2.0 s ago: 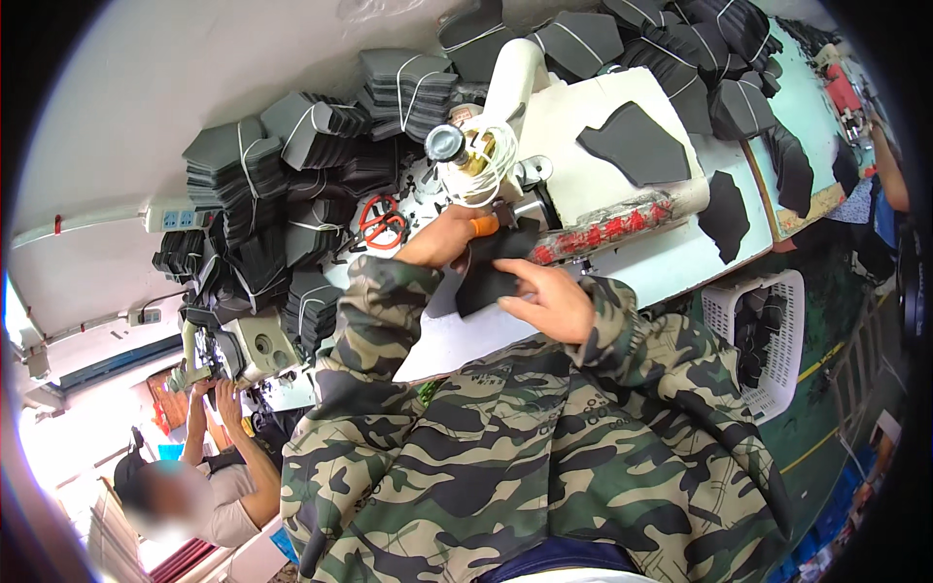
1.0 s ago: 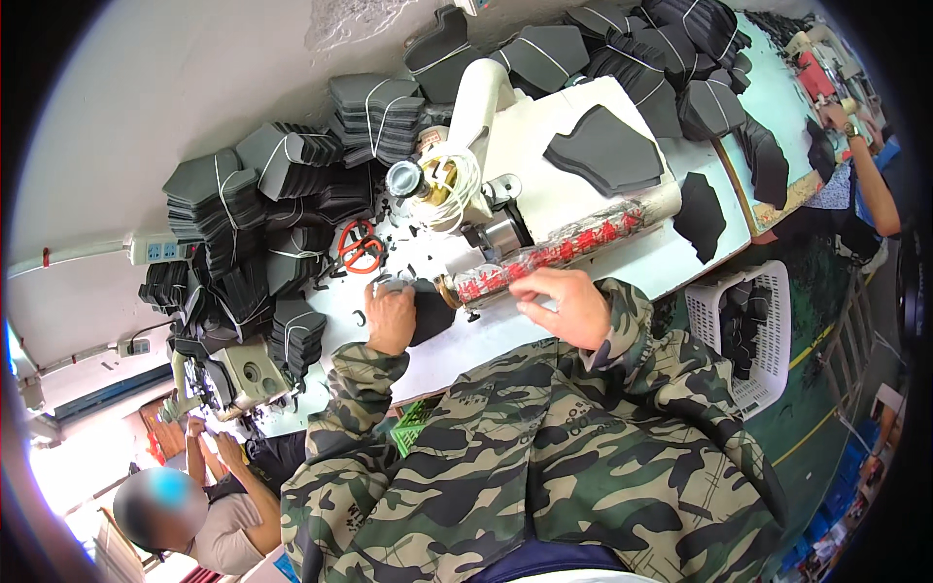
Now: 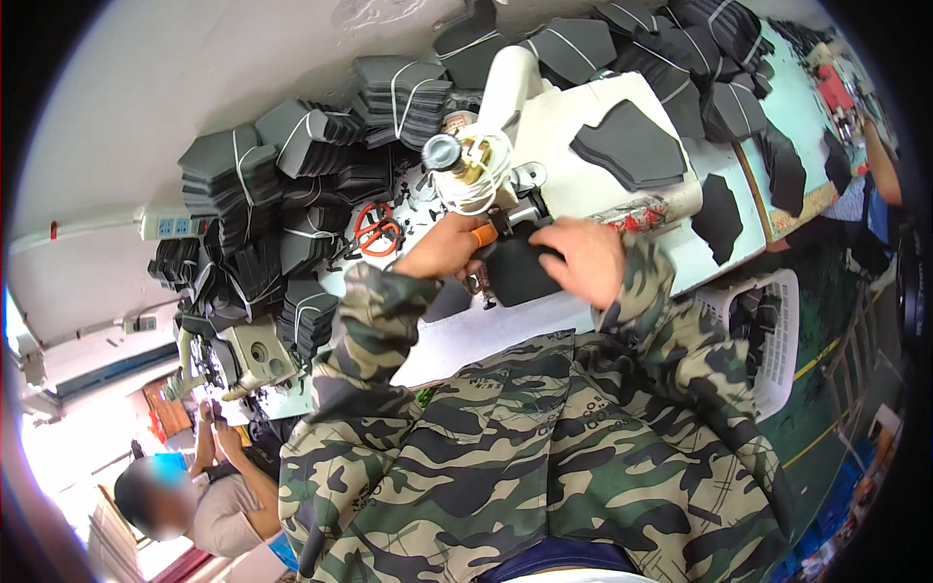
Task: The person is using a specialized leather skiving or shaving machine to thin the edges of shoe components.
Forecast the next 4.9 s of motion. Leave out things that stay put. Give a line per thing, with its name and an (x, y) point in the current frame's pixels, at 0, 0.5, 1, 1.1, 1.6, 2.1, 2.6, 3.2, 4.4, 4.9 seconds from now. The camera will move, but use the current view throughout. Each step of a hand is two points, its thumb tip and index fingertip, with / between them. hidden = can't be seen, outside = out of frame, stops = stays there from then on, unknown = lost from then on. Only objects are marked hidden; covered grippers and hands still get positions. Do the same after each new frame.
black leather piece: (520, 268) (542, 285) (470, 279) (472, 275) (595, 165) (634, 141) stops
black leather piece: (448, 299) (448, 299) (448, 299) (448, 299) (448, 299) (447, 301) (512, 320) (496, 276) (540, 253) (533, 292)
left hand: (482, 233)/(491, 244) (482, 266)/(489, 273) (473, 239)/(481, 252) (478, 231)/(485, 243) (438, 226)/(434, 229) (433, 301)/(423, 283) (504, 300)/(503, 292) (462, 253)/(474, 262) (473, 253)/(487, 247) (500, 274)/(509, 286)
right hand: (548, 258)/(539, 242) (569, 288)/(553, 270) (484, 327)/(482, 280) (488, 321)/(485, 270) (629, 210)/(625, 176) (506, 213)/(495, 190) (556, 307)/(542, 291) (533, 279)/(528, 255) (578, 251)/(562, 237) (558, 303)/(546, 274)

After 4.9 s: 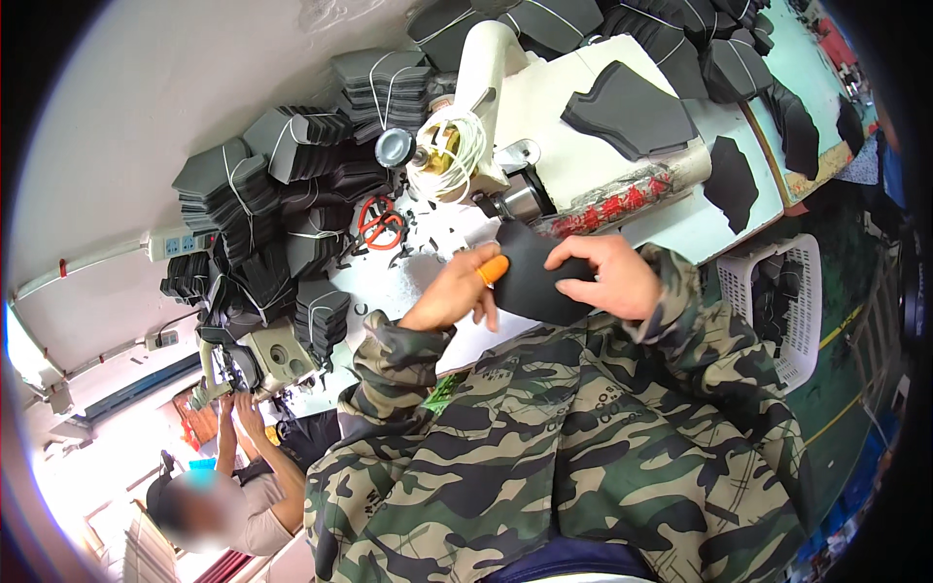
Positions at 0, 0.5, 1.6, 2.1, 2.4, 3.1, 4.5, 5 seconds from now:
black leather piece: (536, 277) (468, 260) (628, 110) hidden hidden hidden hidden hidden
stack of dark grey leather pieces: (628, 117) (628, 117) (628, 117) (627, 111) (575, 188) (611, 195) (540, 332) (500, 332)
left hand: (503, 259)/(514, 271) (473, 222)/(481, 229) (553, 268)/(554, 271) (601, 259)/(599, 239) (576, 200)/(573, 141) (595, 198)/(589, 183) (472, 268)/(469, 263) (505, 313)/(511, 282)
right hand: (565, 286)/(551, 257) (465, 337)/(458, 274) (658, 150)/(657, 116) (643, 119)/(646, 79) (593, 187)/(576, 161) (714, 179)/(722, 168) (569, 349)/(556, 318) (534, 331)/(523, 308)

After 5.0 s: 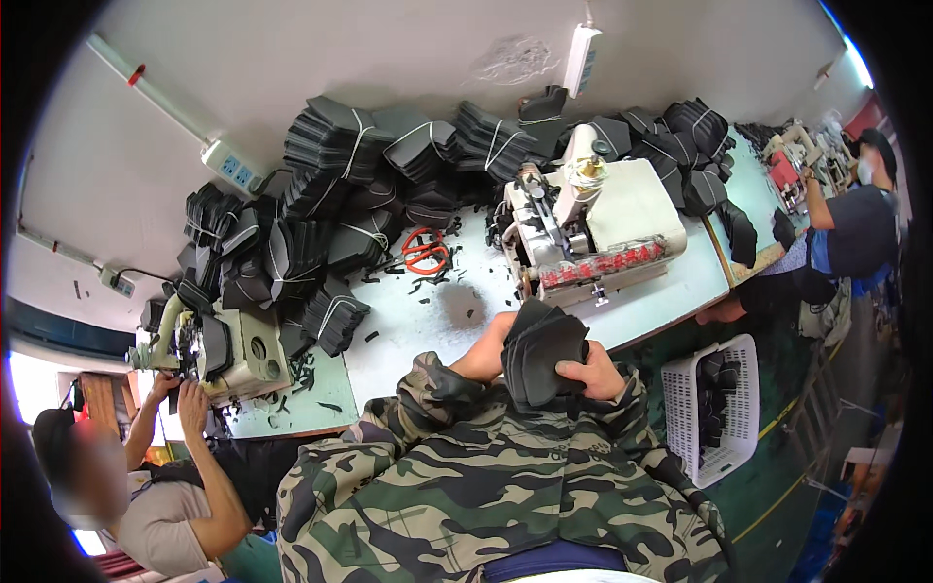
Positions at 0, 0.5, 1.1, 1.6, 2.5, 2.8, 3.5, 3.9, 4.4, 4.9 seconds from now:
stack of dark grey leather pieces: (544, 354) (682, 335) (633, 370) (661, 369) hidden hidden hidden hidden hidden hidden
thick bundle of black leather pieces: (334, 315) (334, 315) (334, 315) (334, 315) (334, 315) (334, 315) (334, 315) (329, 309) (413, 336) (447, 354)
white rubber band: hidden (632, 349) (644, 373) (672, 382) hidden hidden hidden hidden hidden hidden
white rubber band: (332, 305) (332, 305) (332, 305) (332, 305) (332, 305) (332, 305) (332, 305) (333, 304) (454, 324) (488, 341)
metal machine adjustment knob: (601, 297) (601, 297) (601, 297) (601, 297) (601, 297) (601, 297) (628, 305) (625, 310) (604, 314) (604, 314)
left hand: (545, 342)/(555, 318) (547, 352)/(550, 331) (650, 330)/(640, 319) (677, 395)/(682, 377) (611, 328)/(622, 340) (562, 367)/(577, 368) (506, 339)/(503, 324) (343, 313)/(302, 304) (380, 343)/(350, 323) (411, 336)/(449, 333)
right hand: (558, 366)/(547, 348) (687, 354)/(677, 334) (657, 376)/(650, 365) (659, 384)/(667, 374) (624, 367)/(621, 359) (573, 380)/(572, 378) (622, 312)/(627, 312) (619, 317)/(624, 319) (488, 365)/(502, 318) (471, 400)/(472, 310)

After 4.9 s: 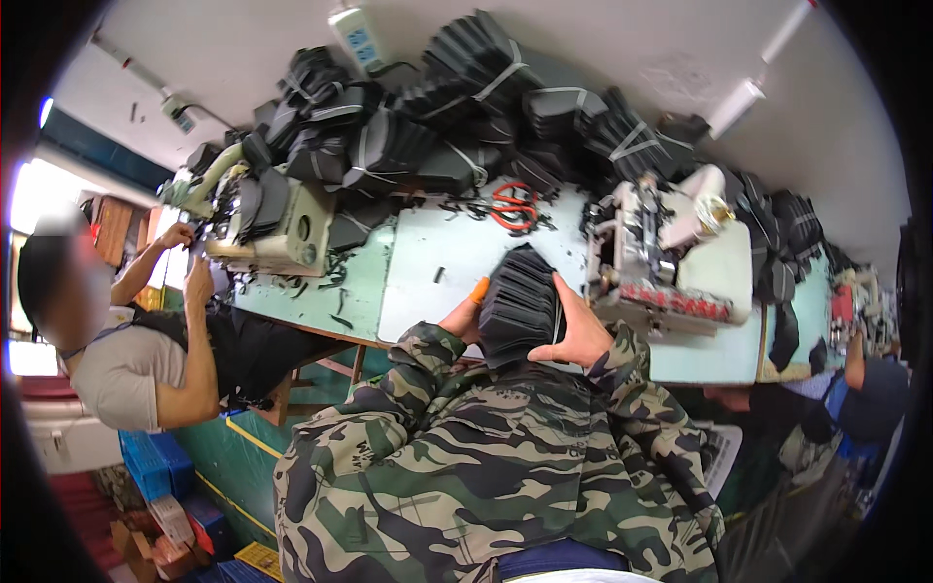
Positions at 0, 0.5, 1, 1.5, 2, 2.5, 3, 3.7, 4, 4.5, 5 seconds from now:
thick bundle of black leather pieces: (520, 306) (649, 361) (675, 391) (764, 359) (639, 365) (514, 282) (511, 293) (519, 304) (503, 312) (491, 285) (495, 285)
white rubber band: (557, 309) (643, 374) (681, 399) (747, 384) (545, 239) hidden hidden hidden (537, 220) stops
left hand: (484, 278)/(515, 290) (616, 361)/(624, 330) (647, 383)/(643, 374) (699, 419)/(685, 415) (524, 235)/(514, 235) (504, 271)/(503, 257) (504, 278)/(505, 263) (513, 295)/(504, 284) (481, 306)/(488, 301) (472, 287)/(456, 268) (496, 309)/(466, 246)
right hand: (532, 357)/(557, 274) (666, 376)/(637, 346) (681, 400)/(662, 375) (756, 386)/(763, 357) (643, 382)/(632, 355) (518, 321)/(530, 307) (534, 390)/(547, 389) (559, 297)/(534, 313) (522, 302)/(531, 318) (509, 301)/(525, 297) (514, 306)/(526, 306)

